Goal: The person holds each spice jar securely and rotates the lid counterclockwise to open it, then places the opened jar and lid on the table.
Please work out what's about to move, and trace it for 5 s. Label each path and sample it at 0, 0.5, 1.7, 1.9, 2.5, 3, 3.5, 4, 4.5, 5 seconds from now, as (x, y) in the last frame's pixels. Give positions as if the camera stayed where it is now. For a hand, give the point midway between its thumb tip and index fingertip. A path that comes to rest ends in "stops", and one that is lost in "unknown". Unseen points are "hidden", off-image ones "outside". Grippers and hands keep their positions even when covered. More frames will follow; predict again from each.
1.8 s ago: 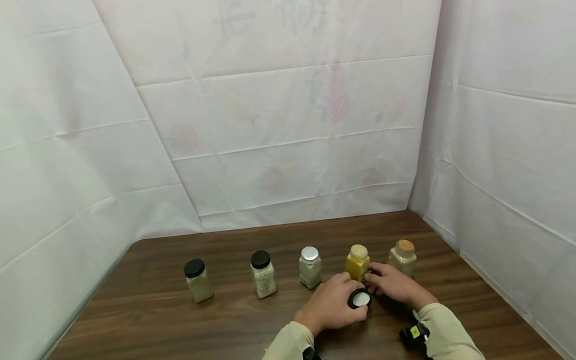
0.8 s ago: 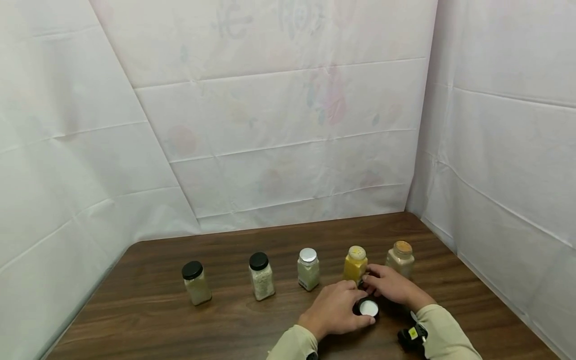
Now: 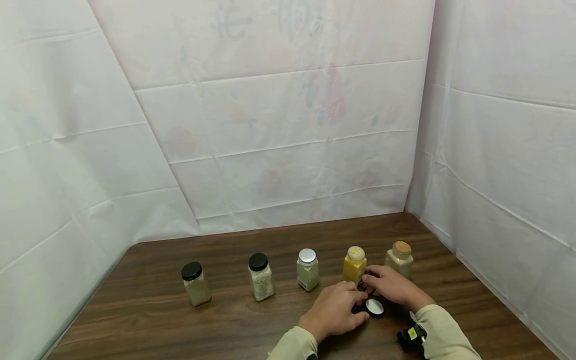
left hand: (362, 309) (345, 297) (297, 275) (296, 273) (294, 271) (298, 272) (299, 272) (298, 269) (296, 262) (301, 256)
right hand: (354, 278) (355, 277) (360, 285) (359, 285) (353, 288) (330, 296) (315, 286) (312, 281) (309, 274) (309, 274)

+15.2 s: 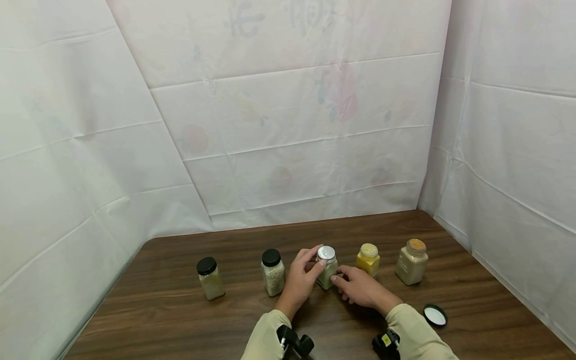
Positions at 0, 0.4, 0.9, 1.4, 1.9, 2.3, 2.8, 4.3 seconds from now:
silver jar lid: (326, 253) (326, 252) (324, 250) (324, 251) (323, 254) (319, 256) (319, 260) (328, 279)
left hand: (317, 254) (317, 254) (316, 252) (316, 253) (314, 256) (312, 256) (313, 262) (327, 276)

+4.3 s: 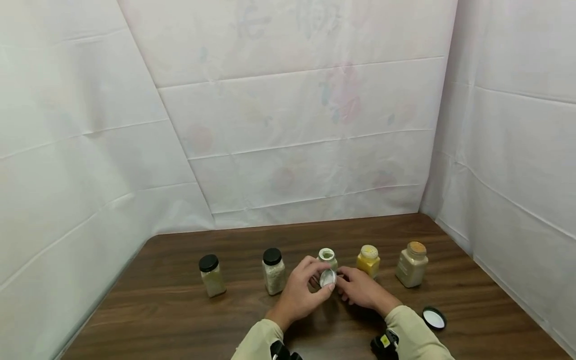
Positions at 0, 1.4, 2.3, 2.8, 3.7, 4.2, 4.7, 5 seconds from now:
silver jar lid: (328, 279) (336, 310) (336, 314) (336, 317) stops
left hand: (326, 276) (336, 313) (335, 317) (331, 310) (306, 301) (293, 295) (274, 282) (264, 274)
right hand: (325, 279) (325, 279) (330, 282) (328, 287) (317, 295) (291, 300) (283, 288) (280, 282)

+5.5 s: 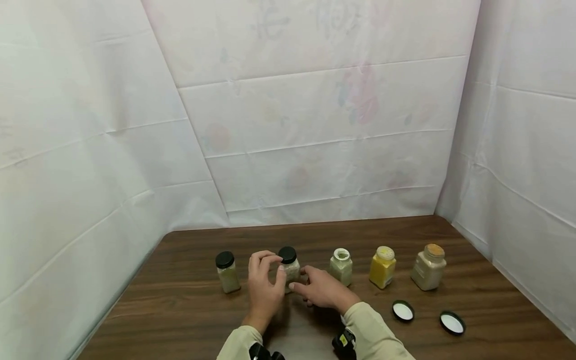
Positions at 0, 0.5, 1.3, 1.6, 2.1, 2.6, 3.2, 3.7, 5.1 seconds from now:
left hand: (274, 264) (274, 260) (275, 255) (277, 254) (279, 251) (281, 252) stops

